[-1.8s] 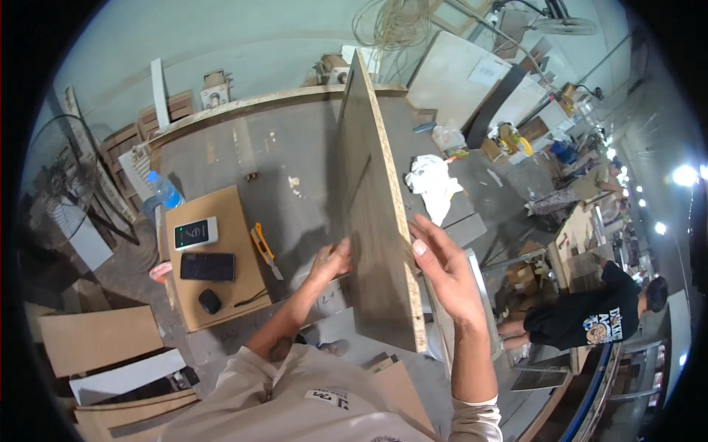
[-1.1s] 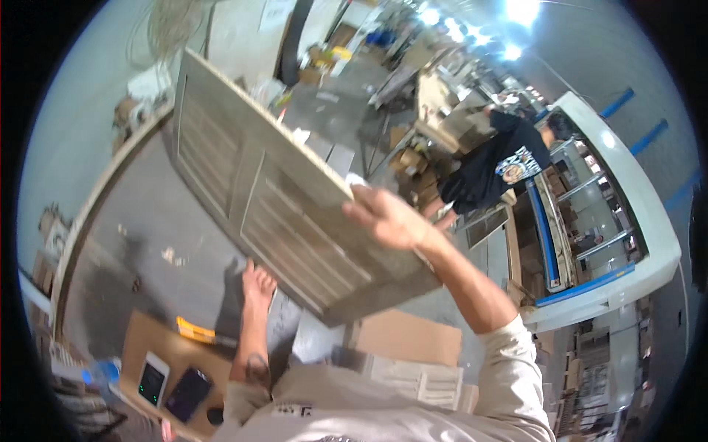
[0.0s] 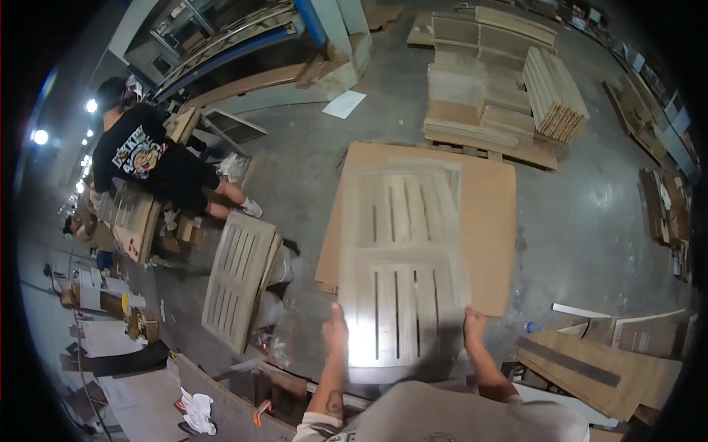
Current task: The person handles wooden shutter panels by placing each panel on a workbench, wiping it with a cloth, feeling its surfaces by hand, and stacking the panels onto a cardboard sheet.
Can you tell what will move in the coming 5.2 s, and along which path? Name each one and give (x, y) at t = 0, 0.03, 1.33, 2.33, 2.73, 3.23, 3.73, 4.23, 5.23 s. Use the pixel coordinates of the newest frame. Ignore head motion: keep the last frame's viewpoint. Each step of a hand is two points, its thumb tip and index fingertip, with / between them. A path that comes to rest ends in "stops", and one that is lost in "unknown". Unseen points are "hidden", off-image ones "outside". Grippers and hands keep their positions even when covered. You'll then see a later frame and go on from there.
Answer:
slotted wooden shutter panel: (403, 260) (408, 257) (400, 215) (400, 215) (400, 215) (400, 215) (400, 215) hidden hidden
slotted wooden shutter panel: (238, 282) (238, 282) (238, 282) (238, 282) (243, 281) (225, 279) (180, 286) (138, 299) outside
left hand: (332, 308)/(339, 324) (342, 302)/(346, 319) (373, 361)/(372, 366) (316, 411)/(326, 408) (321, 412)/(333, 411) (297, 398)/(306, 395) (190, 395)/(198, 393) (170, 399)/(178, 400) outside
right hand: (467, 305)/(463, 316) (471, 306)/(466, 317) (431, 309)/(436, 304) (281, 305)/(291, 304) (262, 302)/(274, 303) (248, 291)/(254, 289) (181, 270)/(183, 268) (119, 278)/(122, 280) (213, 416)/(216, 407)

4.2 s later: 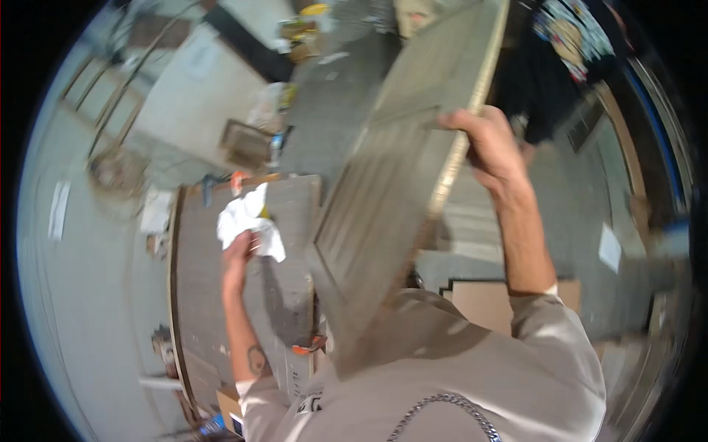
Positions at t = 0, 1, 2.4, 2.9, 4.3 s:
slotted wooden shutter panel: (404, 155) (215, 327) (222, 330) stops
left hand: (244, 235)/(250, 232) (254, 374)/(274, 373) (273, 366)/(263, 375) (246, 363)/(240, 371) (210, 345)/(209, 361)
right hand: (446, 117)/(438, 119) (259, 274)/(274, 266) (270, 295)/(255, 282) (252, 291)/(242, 276) (226, 292)/(217, 280)

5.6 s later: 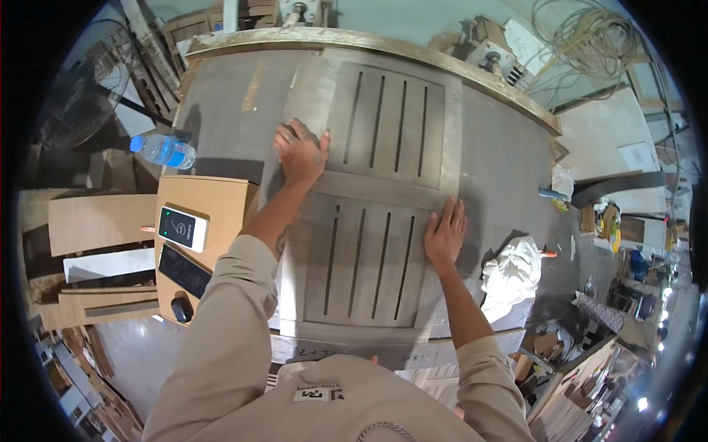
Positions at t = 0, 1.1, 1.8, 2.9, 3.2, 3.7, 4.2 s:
slotted wooden shutter panel: (376, 190) (376, 190) (376, 190) (346, 235) (380, 282) (446, 348) (443, 324)
left hand: (326, 135)/(293, 121) (319, 194)/(295, 175) (293, 282)/(283, 272) (254, 408)/(226, 419) outside (356, 362)/(358, 365) (344, 357)/(333, 343)
right hand: (435, 215)/(454, 198) (437, 208)/(456, 192) (436, 328)/(449, 310) (351, 348)/(362, 335) (351, 369)/(352, 357) outside/(479, 418) outside/(473, 423)

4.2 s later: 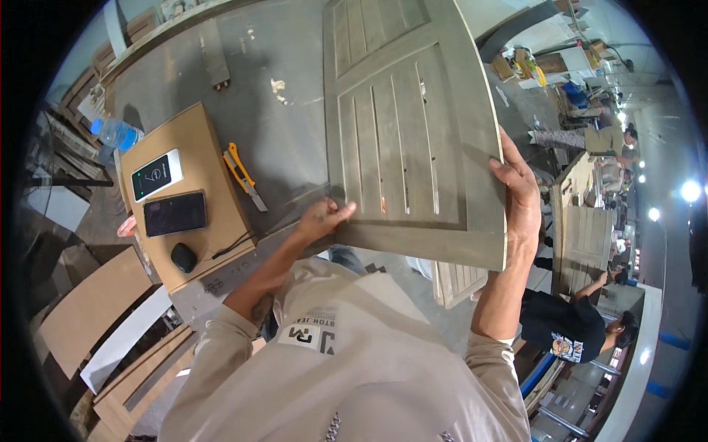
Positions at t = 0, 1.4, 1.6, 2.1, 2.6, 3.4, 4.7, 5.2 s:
slotted wooden shutter panel: (404, 94) (396, 91) (387, 71) (382, 71) (437, 76) (426, 423) (353, 380) (353, 380)
left hand: (354, 209)/(337, 215) (440, 240)/(419, 239) (378, 191)/(378, 198) (330, 168)/(332, 180) (339, 149)/(351, 154) (449, 369)/(434, 358) (337, 333)/(333, 326) (360, 263)/(342, 263)
right hand: (495, 166)/(489, 129) (464, 158)/(459, 115) (465, 164)/(459, 114) (463, 152)/(468, 111) (499, 182)/(505, 146) (345, 422)/(337, 412) (300, 358)/(296, 356) (393, 282)/(385, 287)

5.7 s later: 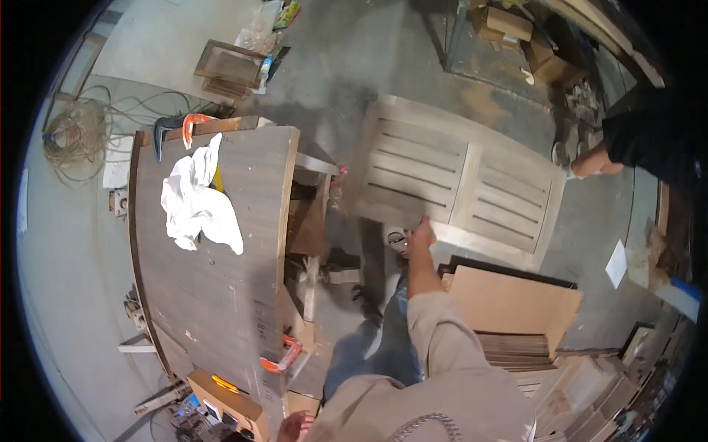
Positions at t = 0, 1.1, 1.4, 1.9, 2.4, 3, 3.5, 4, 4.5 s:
slotted wooden shutter panel: (465, 182) (489, 79) (149, 185) (179, 300) (187, 302) stops
left hand: (299, 419)/(305, 417) (357, 275)/(323, 241) (203, 321)/(230, 311) (207, 355)/(227, 357) (220, 347)/(209, 348) (207, 341)/(200, 346) (179, 318)/(178, 331) stops
right hand: (426, 213)/(423, 221) (639, 320)/(635, 244) (98, 245)/(155, 182) (198, 268)/(213, 246) (212, 275)/(198, 253) (209, 279)/(197, 259) (191, 272)/(179, 256) (189, 270)/(177, 257) (182, 271)/(176, 257)

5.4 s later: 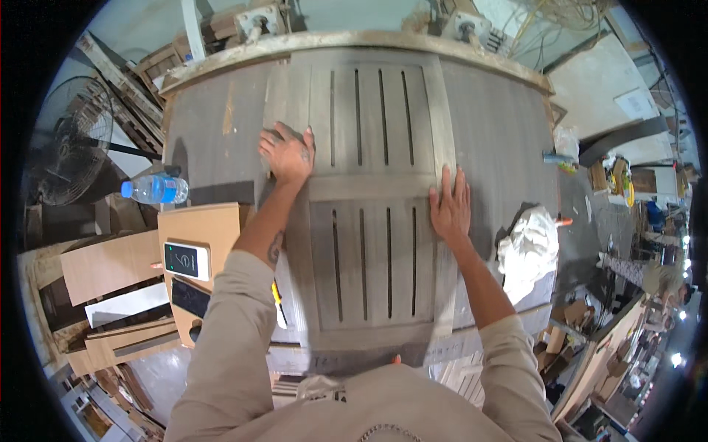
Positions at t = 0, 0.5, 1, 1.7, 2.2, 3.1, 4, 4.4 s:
slotted wooden shutter panel: (371, 188) (371, 188) (371, 188) (371, 188) (371, 188) (371, 188) (371, 188) (348, 227)
white cloth: (529, 250) (529, 250) (529, 250) (529, 250) (500, 303) (496, 298) (518, 295) (518, 295)
left hand: (307, 133)/(273, 124) (307, 134)/(273, 125) (305, 129)/(268, 121) (341, 268)/(322, 247) (380, 298)/(368, 280) (380, 297)/(366, 279) (313, 319)/(294, 315) (279, 413)/(268, 411)
right hand: (434, 190)/(448, 168) (433, 191)/(448, 169) (431, 187)/(446, 166) (486, 234)/(506, 221) (452, 315)/(450, 317) (440, 311)/(454, 292) (439, 307)/(466, 292) (395, 348)/(411, 337)

